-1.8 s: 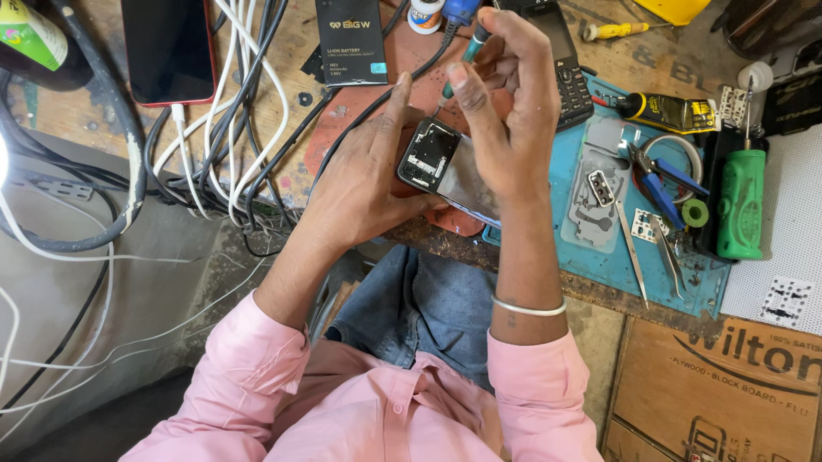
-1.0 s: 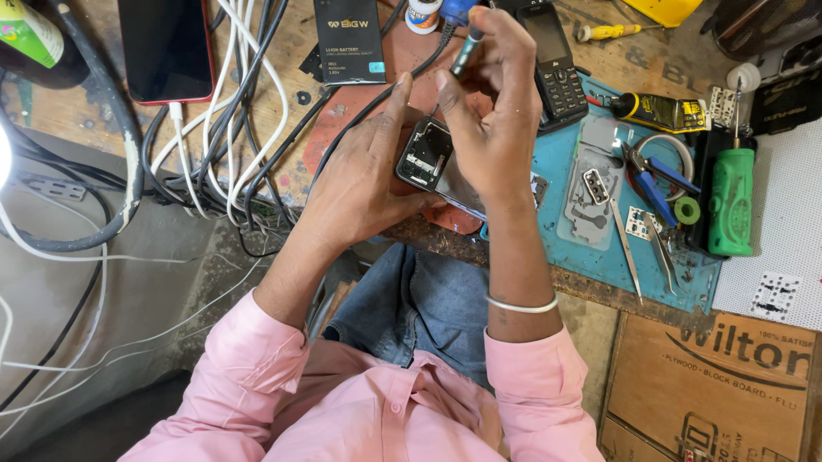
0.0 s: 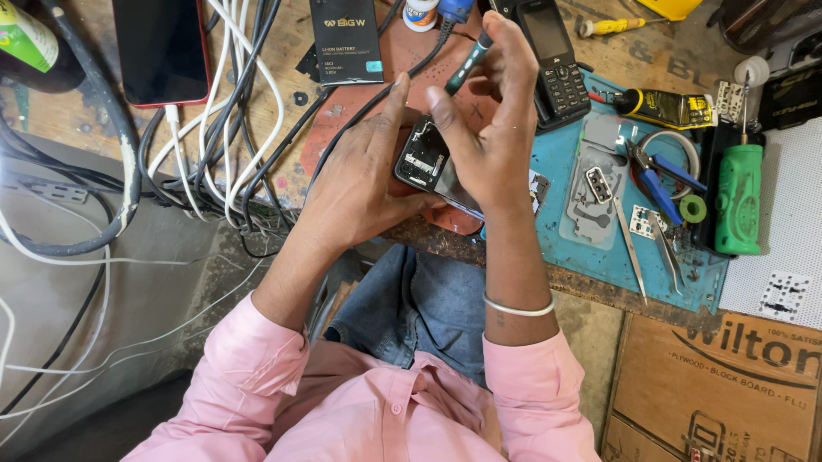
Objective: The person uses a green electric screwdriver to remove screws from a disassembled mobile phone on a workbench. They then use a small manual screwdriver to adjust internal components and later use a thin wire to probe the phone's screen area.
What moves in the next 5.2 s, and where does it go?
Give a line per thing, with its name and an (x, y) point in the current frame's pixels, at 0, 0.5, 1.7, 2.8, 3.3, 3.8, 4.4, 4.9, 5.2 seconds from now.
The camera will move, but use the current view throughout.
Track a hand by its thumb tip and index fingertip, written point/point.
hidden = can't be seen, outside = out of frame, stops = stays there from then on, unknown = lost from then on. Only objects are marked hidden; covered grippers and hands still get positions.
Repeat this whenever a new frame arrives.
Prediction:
green precision screwdriver: (465, 68) (480, 77) (455, 86) (456, 79) (455, 81) (453, 84) (460, 88) (461, 85) (470, 86)
left hand: (437, 206)/(396, 72) (440, 200)/(401, 76) (405, 142)/(403, 125) (392, 125)/(385, 116) (405, 135)/(396, 125) (405, 138)/(404, 120) (404, 141)/(404, 121) stops
right hand: (444, 92)/(505, 28) (458, 95)/(537, 33) (431, 105)/(472, 46) (440, 104)/(483, 52) (431, 106)/(484, 46) (442, 106)/(491, 43) (441, 109)/(493, 48) (439, 106)/(498, 48) (451, 110)/(518, 56)

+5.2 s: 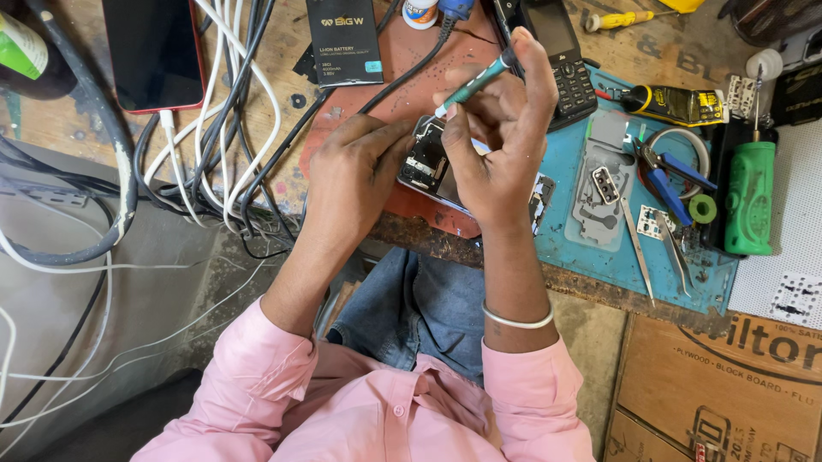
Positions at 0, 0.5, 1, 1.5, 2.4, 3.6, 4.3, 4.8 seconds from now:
green precision screwdriver: (473, 86) (531, 131) (537, 416) (503, 165) (451, 165) (446, 162) (458, 156) (482, 159)
left hand: (408, 146)/(406, 123) (424, 148)/(419, 133) (578, 188)/(595, 191) (417, 214)/(386, 87) (410, 204)/(404, 109) (425, 186)/(421, 166) (433, 186)/(410, 151) (429, 195)/(419, 162)
right hand: (453, 110)/(523, 55) (497, 147)/(633, 129) (470, 381)/(581, 408) (477, 177)/(577, 156) (421, 180)/(472, 142) (440, 186)/(472, 137) (435, 169)/(488, 125) (458, 177)/(539, 139)

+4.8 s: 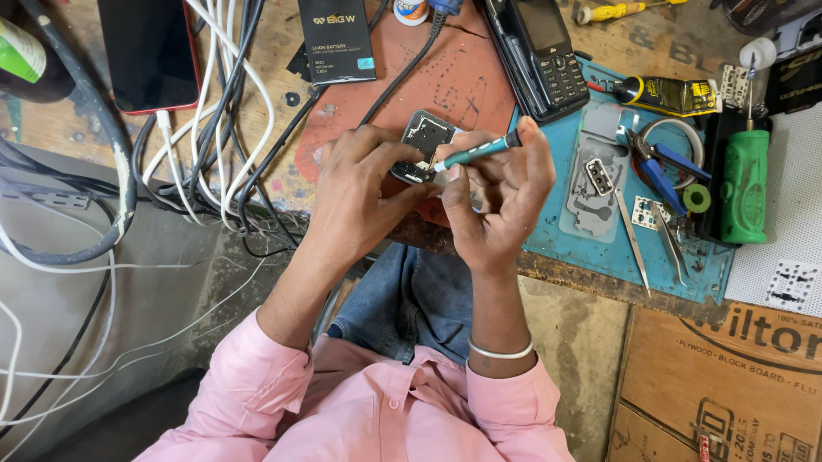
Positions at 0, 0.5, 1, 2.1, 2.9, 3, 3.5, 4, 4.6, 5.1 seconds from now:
green precision screwdriver: (475, 153) (608, 220) (792, 311) (489, 98) stops
blue-grey cord with metal pin: hidden hidden hidden hidden hidden hidden hidden (88, 238) (139, 267) (178, 276)
left hand: (425, 191)/(414, 157) (465, 179)/(452, 166) (563, 173)/(602, 162) (260, 261)/(250, 256) (102, 143)/(10, 135) (85, 138)/(2, 128) (168, 190)/(182, 194) (165, 223)/(187, 224) (277, 226)/(302, 228) (349, 261)/(364, 285)
right hand: (453, 171)/(530, 131) (576, 230)/(725, 250) (784, 313)/outside (471, 177)/(488, 164) (475, 173)/(491, 163) (475, 173)/(492, 160) (476, 174)/(490, 164) (478, 179)/(489, 169) (463, 190)/(475, 184) (383, 279)/(378, 240)

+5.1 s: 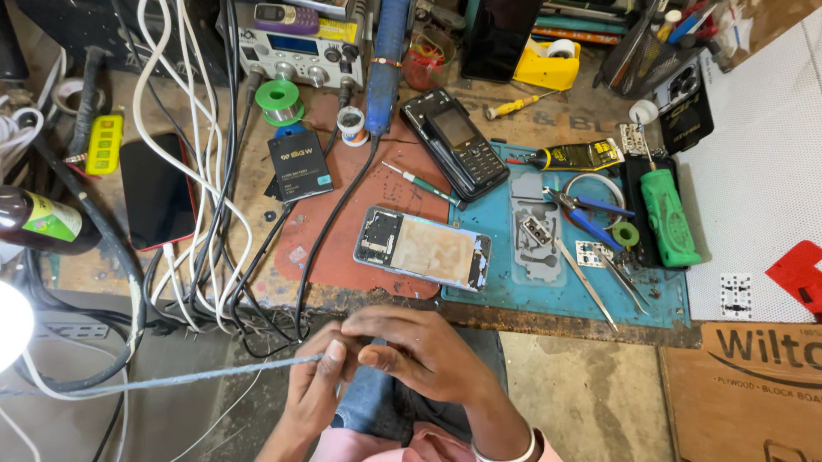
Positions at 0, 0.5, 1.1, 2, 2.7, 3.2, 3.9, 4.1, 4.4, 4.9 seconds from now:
opened light-blue smartphone: (421, 248) (421, 248) (427, 249) (366, 196) (332, 171) (351, 175) (361, 176) (361, 174) (371, 185) (376, 184)
blue-grey cord with metal pin: (180, 377) (194, 359) (208, 348) (241, 314) (237, 315) (227, 302) (228, 304) (233, 305) (226, 313) (146, 339)
left hand: (336, 341)/(355, 363) (351, 329)/(369, 353) (423, 292)/(419, 222) (331, 187)/(365, 179) (309, 170)/(344, 192) (322, 174)/(355, 195) (331, 171)/(371, 164) (330, 172)/(371, 165) (342, 181)/(377, 172) (347, 180)/(383, 184)
right hand: (367, 352)/(358, 317) (390, 346)/(375, 318) (390, 354)/(387, 334) (440, 278)/(462, 269) (439, 276)/(458, 267) (411, 244)/(428, 227) (412, 242)/(429, 225) (409, 241)/(423, 225) (413, 256)/(427, 246) (298, 382)/(270, 349)

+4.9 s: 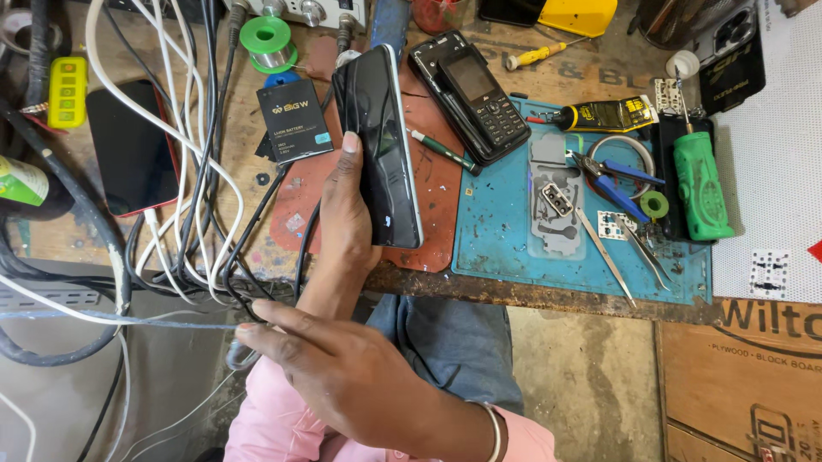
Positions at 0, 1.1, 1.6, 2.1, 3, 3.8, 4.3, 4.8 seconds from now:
opened light-blue smartphone: (380, 146) (410, 142) (405, 149) (389, 152) (383, 153) (390, 152) stops
blue-grey cord with metal pin: (128, 322) (102, 333) outside (245, 377) (268, 314) (260, 303) (262, 307) (258, 311)
left hand: (347, 141)/(387, 146) (372, 127)/(408, 117) (370, 130)/(410, 128) (358, 146)/(394, 141) (353, 142)/(390, 137) (361, 144)/(397, 137) (360, 144)/(397, 143) (358, 144)/(399, 150)
right hand: (299, 362)/(268, 331) (152, 431)/(134, 398) (19, 453)/outside (473, 368)/(477, 343) (502, 296)/(507, 275) (459, 233)/(473, 210) (455, 229)/(474, 209) (448, 230)/(459, 212)

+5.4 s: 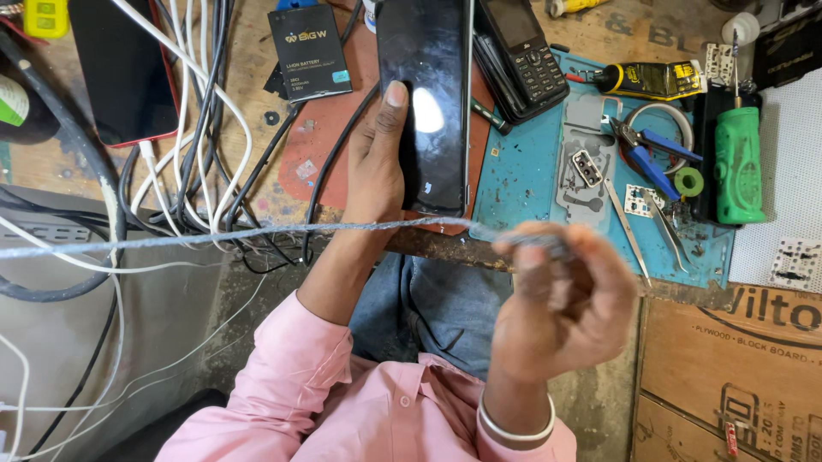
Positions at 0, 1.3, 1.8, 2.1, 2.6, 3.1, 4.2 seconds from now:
opened light-blue smartphone: (426, 103) (467, 119) (462, 117) (465, 116) (462, 113) (454, 110) (372, 114)
small SIM tray with card: hidden hidden (483, 203) (486, 205) (483, 204) (578, 203) (593, 206)
left hand: (390, 95)/(427, 92) (449, 117)/(445, 146) (443, 112)/(443, 143) (445, 111)/(440, 144) (443, 109)/(441, 143) (433, 107)/(443, 135) (380, 119)/(397, 156)
right hand: (534, 249)/(581, 223) (484, 211)/(493, 180) (488, 201)/(485, 189) (503, 201)/(496, 195) (491, 205)/(488, 198) (584, 205)/(597, 200) (435, 189)/(449, 185)

